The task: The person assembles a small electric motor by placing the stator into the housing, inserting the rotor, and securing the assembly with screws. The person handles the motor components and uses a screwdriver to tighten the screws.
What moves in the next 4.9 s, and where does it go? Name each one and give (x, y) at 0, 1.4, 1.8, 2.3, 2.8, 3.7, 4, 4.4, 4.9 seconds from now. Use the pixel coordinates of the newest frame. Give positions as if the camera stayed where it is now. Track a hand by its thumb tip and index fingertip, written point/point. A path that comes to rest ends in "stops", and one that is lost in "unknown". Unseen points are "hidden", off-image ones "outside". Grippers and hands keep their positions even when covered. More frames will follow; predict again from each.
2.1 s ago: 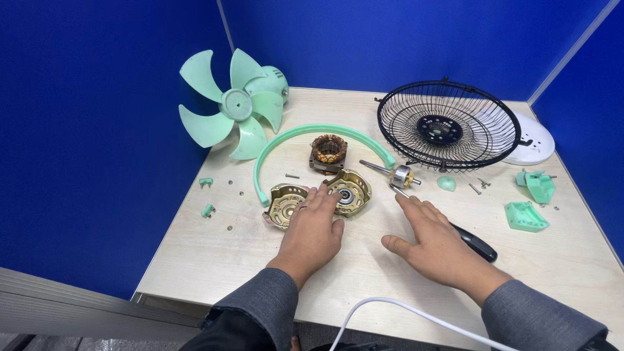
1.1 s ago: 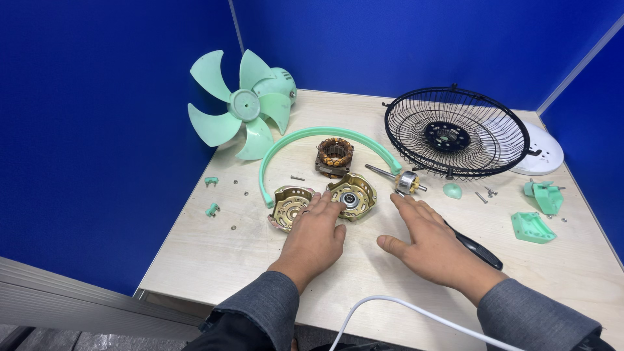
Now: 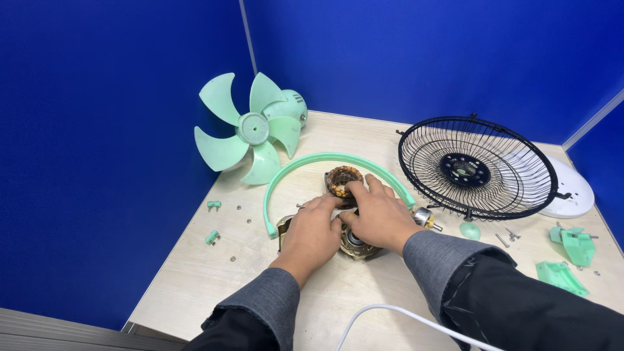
black wire fan grille with perforated hub: (466, 170) (473, 145) (519, 102) (518, 157) (473, 169) stops
stator with copper windings: (343, 184) (361, 201) (361, 201) (361, 201) (361, 201) (340, 187) (298, 211) (269, 211) (264, 202)
brass motor housing half: (286, 230) hidden hidden (339, 228) (322, 234) (330, 240) (330, 240) (315, 228) (333, 222)
left hand: (336, 221)/(337, 203) (355, 231)/(340, 200) (348, 215)/(335, 188) (329, 213)/(324, 193) (304, 223)/(301, 205) (311, 187)/(311, 186) (260, 196)/(299, 193) (230, 193)/(273, 195) (212, 189)/(268, 178)
right hand: (343, 216)/(350, 186) (517, 166)/(512, 159) (581, 132)/(574, 127) (530, 188)/(525, 180) (419, 219)/(415, 191) (353, 187)/(345, 189) (322, 199)/(314, 191) (317, 256)/(318, 223) (324, 251)/(338, 230)

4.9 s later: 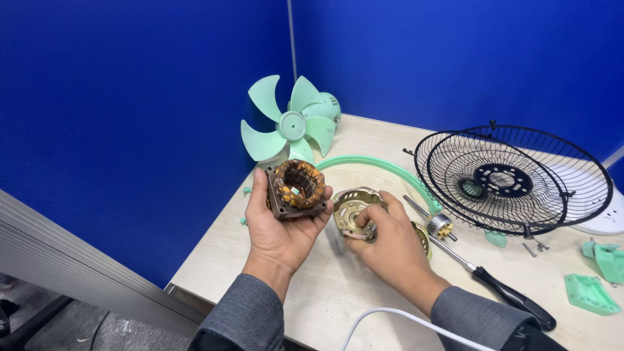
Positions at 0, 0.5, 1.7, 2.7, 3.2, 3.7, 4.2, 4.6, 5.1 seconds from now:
stator with copper windings: (296, 189) (314, 192) (412, 228) (419, 220) (402, 221) (424, 223) (400, 222) stops
brass motor housing half: (359, 214) (345, 248) (349, 245) (367, 229) (365, 222) (362, 230) (364, 236) (361, 242) (360, 242)
left hand: (253, 171)/(303, 167) (285, 162)/(320, 171) (333, 234)/(335, 238) (356, 242)/(352, 211) (358, 228)/(362, 203) (340, 219)/(359, 207) (348, 227)/(360, 206) (352, 225)/(362, 202) (352, 219)/(365, 200)
right hand: (347, 243)/(362, 225) (338, 263)/(346, 215) (435, 215)/(411, 207) (415, 223)/(437, 191) (382, 238)/(415, 193) (449, 212)/(432, 198) (395, 236)/(414, 189) (384, 249)/(406, 191) (381, 251)/(406, 187)

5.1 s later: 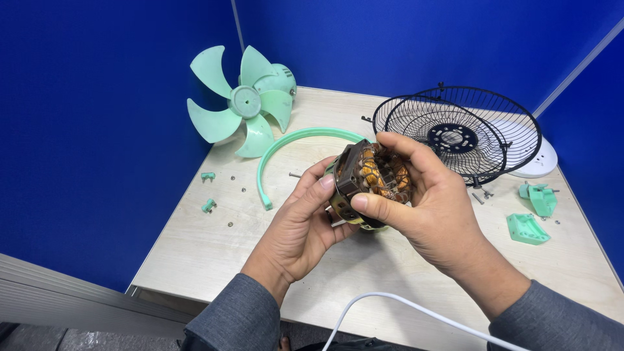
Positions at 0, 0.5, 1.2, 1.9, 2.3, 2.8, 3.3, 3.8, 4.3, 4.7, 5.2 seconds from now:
stator with copper windings: (372, 175) (378, 178) (388, 181) (395, 179) (391, 179) (335, 196) (326, 194) (327, 212) (325, 221) (320, 228) (314, 223)
brass motor housing half: (340, 195) (345, 197) (352, 189) (357, 182) (355, 182) (333, 223) (324, 220) (324, 237) (325, 245) (330, 247) (323, 250)
brass motor housing half with bearing: (373, 224) (373, 224) (373, 224) (373, 224) (373, 224) (373, 224) (376, 203) (409, 183) (383, 214) (339, 218) (317, 216)
left hand: (329, 177)/(338, 160) (335, 181)/(344, 162) (343, 181)/(349, 157) (353, 181)/(356, 152) (347, 178)/(355, 153) (321, 184)/(333, 185) (311, 180)/(322, 182) (318, 200)/(320, 200) (315, 210)/(304, 210) (314, 235)/(307, 208) (316, 250)/(307, 210)
right hand: (361, 202)/(378, 139) (365, 203)/(384, 139) (377, 210)/(400, 143) (385, 208)/(410, 141) (378, 208)/(402, 139) (429, 179)/(427, 160) (368, 247)/(370, 212) (428, 181)/(406, 185) (391, 196)/(386, 190) (364, 195)/(357, 189) (334, 242)/(358, 197)

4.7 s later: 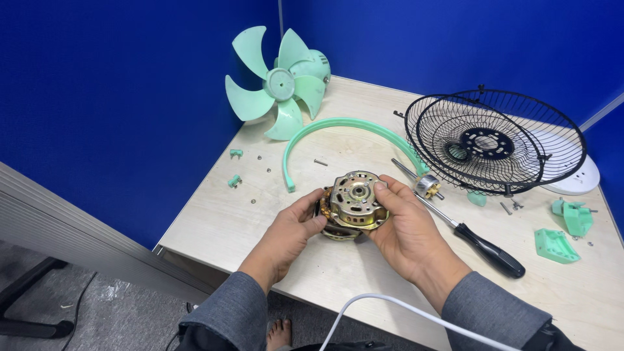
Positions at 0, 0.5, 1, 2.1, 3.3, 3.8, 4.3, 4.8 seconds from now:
stator with copper windings: (331, 213) (326, 207) (325, 213) hidden hidden (400, 140) hidden hidden
brass motor housing half: (339, 232) (332, 235) hidden hidden hidden (378, 149) hidden hidden
brass motor housing half with bearing: (359, 199) (349, 199) (325, 196) (341, 199) (382, 193) (432, 163) (370, 191) (372, 181)
left hand: (326, 218)/(321, 192) (326, 233)/(321, 193) (327, 233)/(322, 194) (321, 222)/(317, 192) (370, 197)/(357, 165) (412, 172)/(399, 143) (360, 181)/(346, 182) (365, 188)/(343, 160)
right hand: (380, 185)/(374, 179) (345, 227)/(374, 187) (333, 231)/(357, 177) (338, 233)/(361, 181) (379, 218)/(397, 180) (414, 196)/(434, 150) (375, 191)/(376, 188) (380, 201)/(380, 167)

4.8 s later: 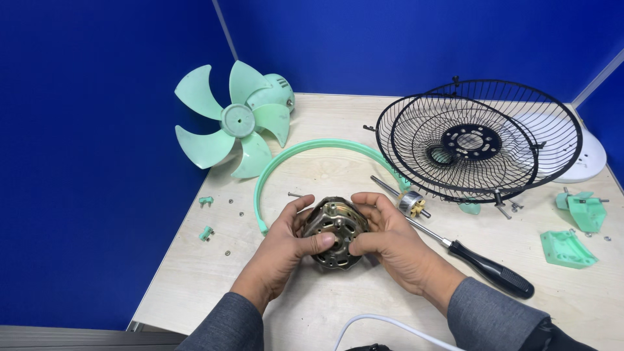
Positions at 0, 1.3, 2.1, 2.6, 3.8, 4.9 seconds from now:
brass motor housing half with bearing: (335, 234) (353, 242) (366, 248) (367, 251) (314, 252) (362, 274)
long silver screw: (294, 194) (294, 194) (294, 194) (294, 194) hidden (392, 237)
left hand: (334, 236)/(314, 200) (349, 249)/(331, 233) (356, 244)/(344, 251) (357, 256)/(343, 249) (303, 254)/(294, 239) (353, 277)/(336, 244)
right hand: (354, 246)/(352, 202) (366, 256)/(367, 226) (380, 247)/(375, 242) (380, 251)/(377, 242) (314, 206)/(303, 202) (403, 246)/(399, 235)

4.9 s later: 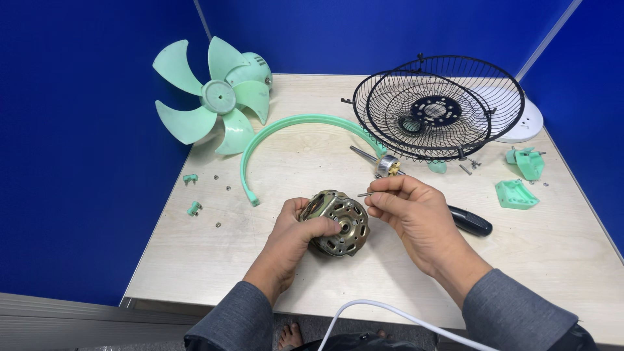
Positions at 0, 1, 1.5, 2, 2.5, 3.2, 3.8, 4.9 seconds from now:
stator with copper windings: (322, 211) (328, 216) (329, 220) (331, 222) (334, 219) (343, 200) (317, 176) (318, 163)
brass motor housing half: (313, 207) (322, 208) (324, 209) (326, 211) (331, 203) (347, 189) (332, 173) (332, 164)
brass motor housing half with bearing: (341, 226) (342, 242) (341, 248) (342, 251) (340, 238) (336, 217) (302, 175) (304, 159)
long silver screw: (366, 194) (345, 209) (349, 220) hidden hidden hidden hidden hidden
left hand: (333, 225)/(315, 204) (333, 247)/(325, 206) (331, 258)/(327, 206) (329, 262)/(329, 209) (331, 260)/(326, 193) (337, 227)/(327, 174) (311, 202)/(307, 195) (329, 185)/(305, 177)
right hand: (376, 195)/(372, 188) (355, 216)/(359, 205) (354, 225)/(355, 211) (352, 224)/(354, 208) (361, 227)/(358, 207) (347, 223)/(359, 214) (320, 200)/(332, 200) (450, 181)/(443, 175)

